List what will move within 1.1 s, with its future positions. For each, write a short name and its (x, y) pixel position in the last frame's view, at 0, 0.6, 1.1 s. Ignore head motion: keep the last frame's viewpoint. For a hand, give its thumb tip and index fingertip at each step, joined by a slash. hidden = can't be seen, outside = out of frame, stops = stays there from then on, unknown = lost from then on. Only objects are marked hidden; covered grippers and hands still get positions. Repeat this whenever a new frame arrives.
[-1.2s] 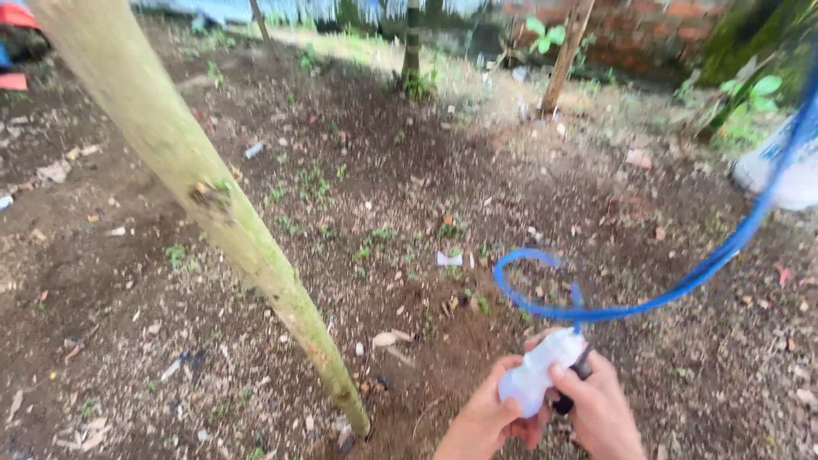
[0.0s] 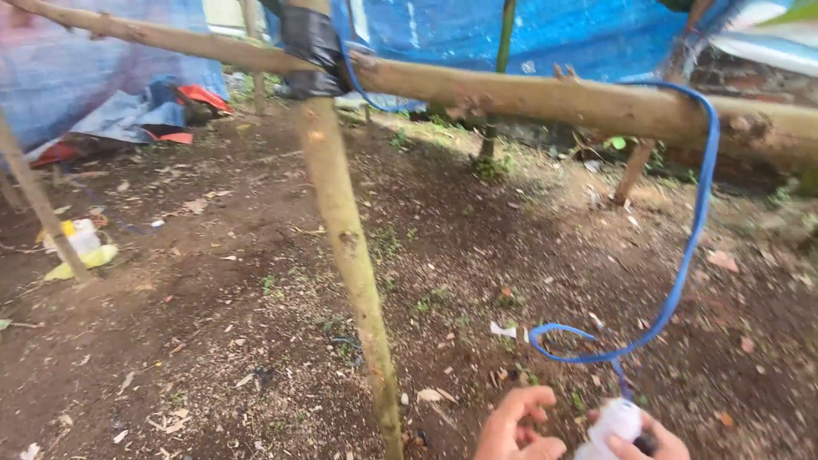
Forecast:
white light bulb with socket: (611, 434) outside outside
blue electrical cable: (672, 300) (675, 344) (750, 370)
small black-handled tool: (644, 445) outside (604, 459)
left hand: (561, 446)/(554, 400) (555, 449)/(565, 433) (571, 459)/outside
right hand: (610, 441)/(607, 411) outside/(536, 443) (569, 454)/(563, 437)

